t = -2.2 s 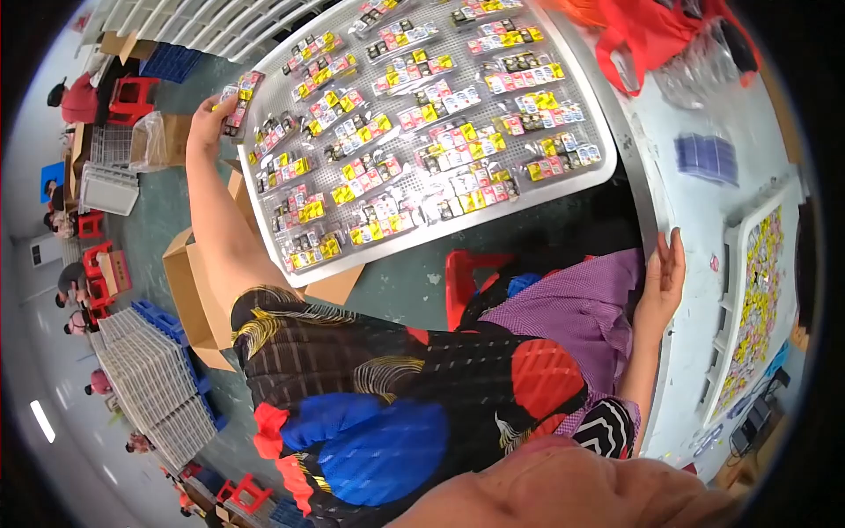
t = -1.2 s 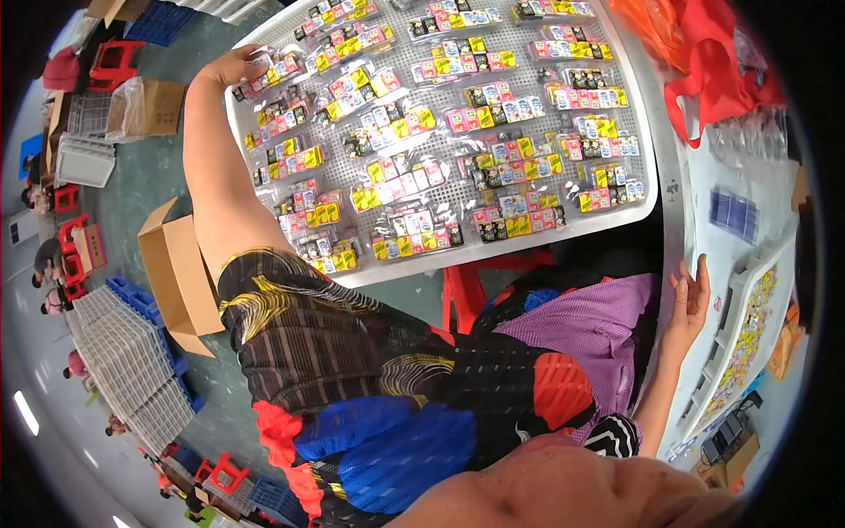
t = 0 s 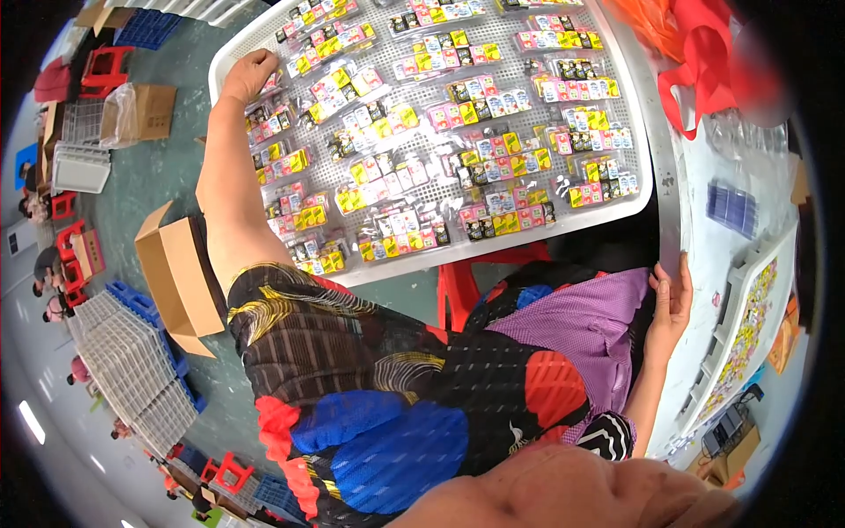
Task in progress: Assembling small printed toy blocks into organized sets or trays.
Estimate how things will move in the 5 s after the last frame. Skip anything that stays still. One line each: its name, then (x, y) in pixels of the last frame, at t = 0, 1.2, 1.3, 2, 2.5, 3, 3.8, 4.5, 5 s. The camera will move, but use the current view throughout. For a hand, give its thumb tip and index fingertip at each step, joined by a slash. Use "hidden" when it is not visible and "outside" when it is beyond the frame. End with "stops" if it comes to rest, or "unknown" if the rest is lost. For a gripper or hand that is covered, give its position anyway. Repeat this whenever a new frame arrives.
filled blister pack of printed blocks: (268, 82) (260, 102) (260, 102) (260, 102) hidden hidden hidden hidden hidden
thick stack of bluish clear plastic trays: (730, 206) (730, 206) (730, 206) (730, 206) (730, 206) (727, 191) (684, 344) (679, 343) (713, 241)
left hand: (274, 59)/(272, 62) (257, 169)/(235, 144) (265, 176)/(240, 150) (310, 149)/(283, 115) (672, 271)/(711, 250) (723, 186)/(742, 159) (667, 362)/(697, 295) (677, 332)/(691, 291) (710, 201)/(705, 186)
right hand: (665, 282)/(679, 259) (683, 296)/(696, 273) (685, 298)/(698, 274) (692, 331)/(710, 311) (661, 347)/(678, 339) (660, 344)/(679, 340) (665, 349)/(671, 349) (665, 388)/(668, 388) (640, 437)/(645, 442)

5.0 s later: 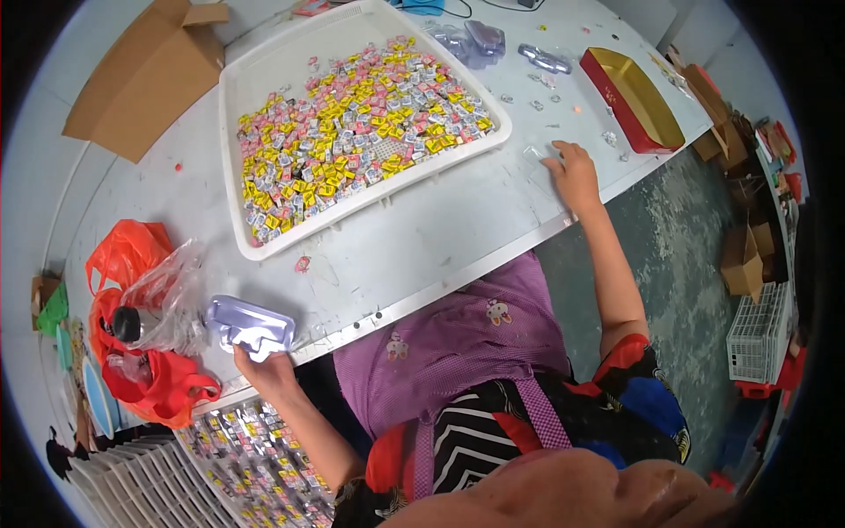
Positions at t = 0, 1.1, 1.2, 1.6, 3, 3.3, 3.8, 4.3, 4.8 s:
thick stack of bluish clear plastic trays: (251, 326) (212, 292) (214, 292) (214, 287) (220, 281) stops
thin stack of bluish clear plastic trays: (544, 58) (537, 59) (539, 60) (544, 57) (555, 63) (539, 94) (408, 320) (401, 298) (364, 295)
single clear plastic tray: (539, 165) (556, 176) (556, 176) (556, 176) (556, 176) (556, 176) (556, 176) hidden hidden
left hand: (231, 347)/(231, 327) (204, 287)/(181, 284) (205, 285)/(182, 281) (207, 281)/(179, 281) (218, 297)/(183, 301) (224, 306)/(186, 313) (400, 325)/(406, 309) (408, 314)/(394, 295) (375, 317)/(368, 304)
right hand: (548, 160)/(554, 144) (569, 75)/(560, 69) (572, 78)/(567, 73) (574, 81)/(572, 78) (562, 83)/(572, 68) (557, 121)/(566, 104) (429, 272)/(422, 260) (414, 288)/(417, 286) (494, 188)/(493, 149)

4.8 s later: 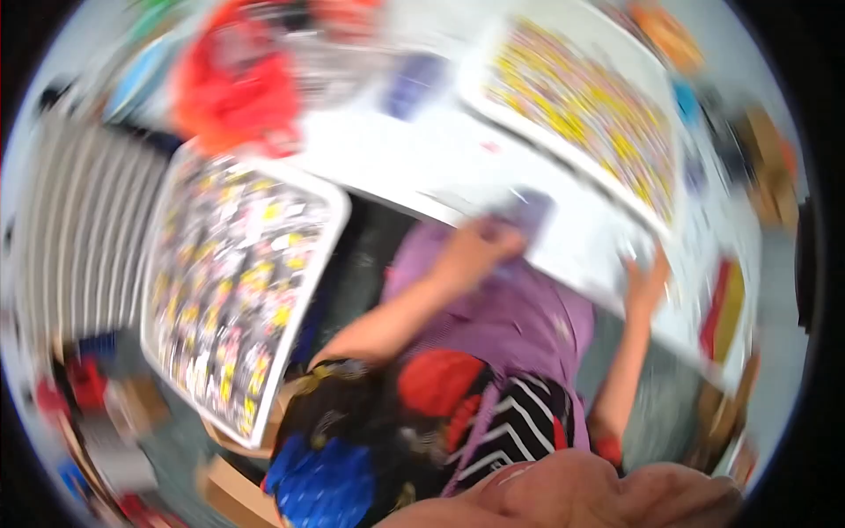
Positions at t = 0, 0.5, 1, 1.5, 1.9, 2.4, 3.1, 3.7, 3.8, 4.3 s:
thin stack of bluish clear plastic trays: (518, 222) (537, 225) (520, 231) (521, 242) (522, 238) (487, 224) (486, 226) (360, 132) (355, 124) (385, 125)
left hand: (516, 243)/(508, 229) (535, 252)/(530, 229) (520, 250)/(512, 225) (514, 250)/(514, 242) (517, 261)/(512, 233) (484, 230)/(482, 214) (488, 253)/(481, 224) (359, 127)/(329, 104) (355, 118)/(327, 97) (530, 247)/(535, 218)
right hand: (629, 261)/(653, 242) (542, 242)/(551, 240) (563, 239)/(561, 235) (548, 258)/(560, 243) (529, 244)/(530, 243) (570, 212)/(592, 195) (521, 227)/(517, 224) (537, 195)/(546, 171) (557, 205)/(565, 183) (559, 245)/(561, 222)

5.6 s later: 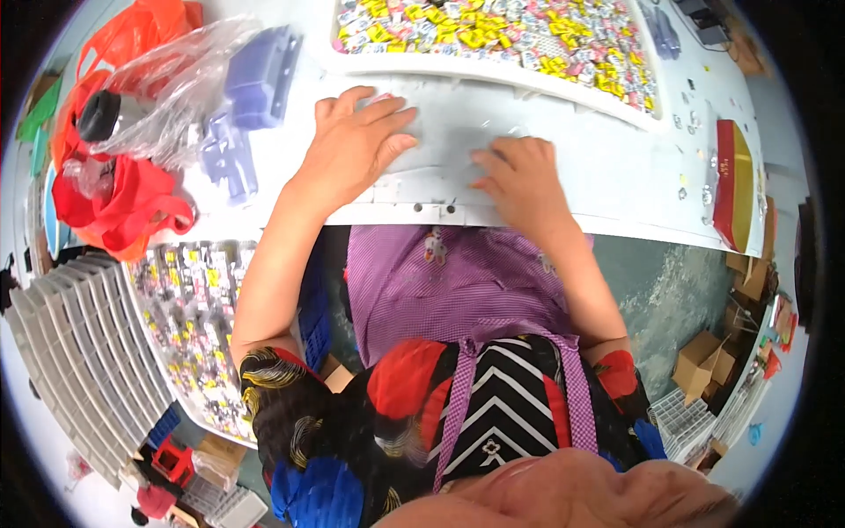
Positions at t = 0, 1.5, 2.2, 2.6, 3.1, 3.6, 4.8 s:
clear plastic tray for a row of blocks: (495, 143) (511, 157) (511, 157) (507, 155) (500, 161) hidden (509, 172)
small pink printed block: (382, 99) hidden (315, 98) stops
left hand: (409, 146)/(408, 114) outside (475, 163)/(475, 150) (495, 151)/(490, 150) (491, 145)/(486, 133) (453, 166)/(449, 150) (481, 181)/(494, 163)
right hand: (480, 183)/(476, 158) (539, 35)/(538, 24) (522, 152)/(504, 134) (522, 153)/(510, 135) (540, 149)/(530, 130) (508, 169)/(496, 153) (512, 182)/(506, 156)

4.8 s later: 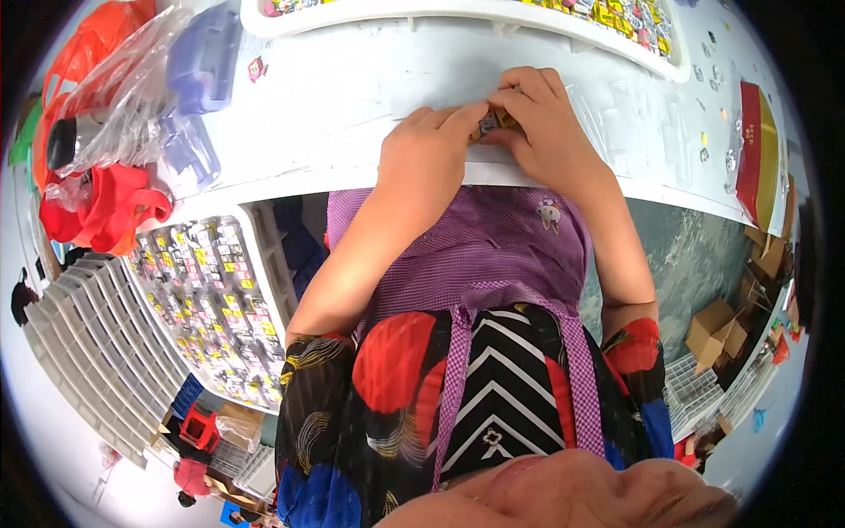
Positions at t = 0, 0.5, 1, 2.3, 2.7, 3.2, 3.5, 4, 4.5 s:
clear plastic tray for a row of blocks: (491, 121) (491, 117) (510, 127) stops
left hand: (460, 132)/(474, 111) (440, 125)/(463, 99) (456, 135)/(477, 113) (280, 386)/(318, 408) (288, 376)/(312, 364) outside outside outside outside
right hand: (500, 132)/(489, 103) (543, 112)/(537, 76) (551, 107)/(552, 78) (504, 98)/(504, 79) outside outside (571, 9)/outside (591, 91)/(580, 73) (558, 143)/(557, 117)

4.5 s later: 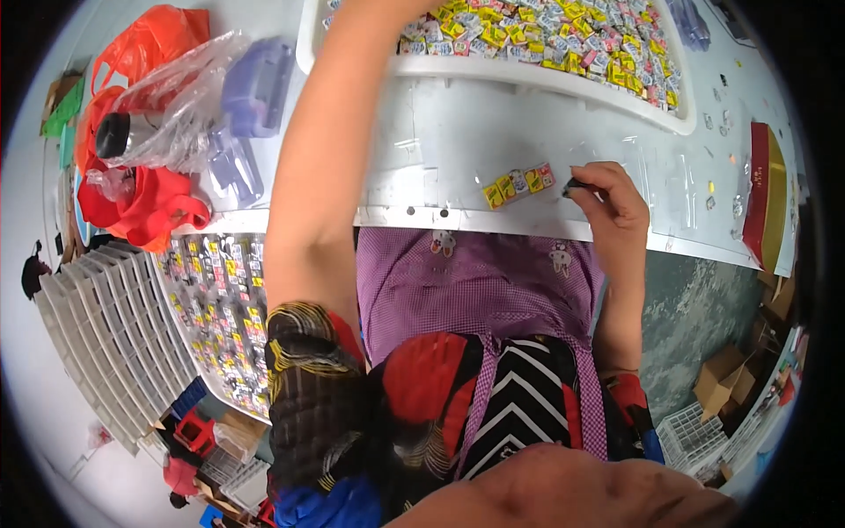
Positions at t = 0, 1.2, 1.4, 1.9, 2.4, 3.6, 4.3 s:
clear plastic tray for a row of blocks: (459, 189) (478, 197) (480, 189) (476, 185) (476, 196) (475, 195) (489, 187)
left hand: outside (474, 204)/(468, 191) (475, 203)/(467, 191) (459, 193)/(454, 187) (478, 197)/(473, 190) (469, 165)/(475, 151) (492, 171)/(513, 158)
right hand: (570, 196)/(570, 172) (497, 198)/(488, 188) (498, 196)/(491, 185) (502, 225)/(488, 193) (507, 221)/(500, 187) (506, 212)/(499, 181) (499, 216)/(494, 193)

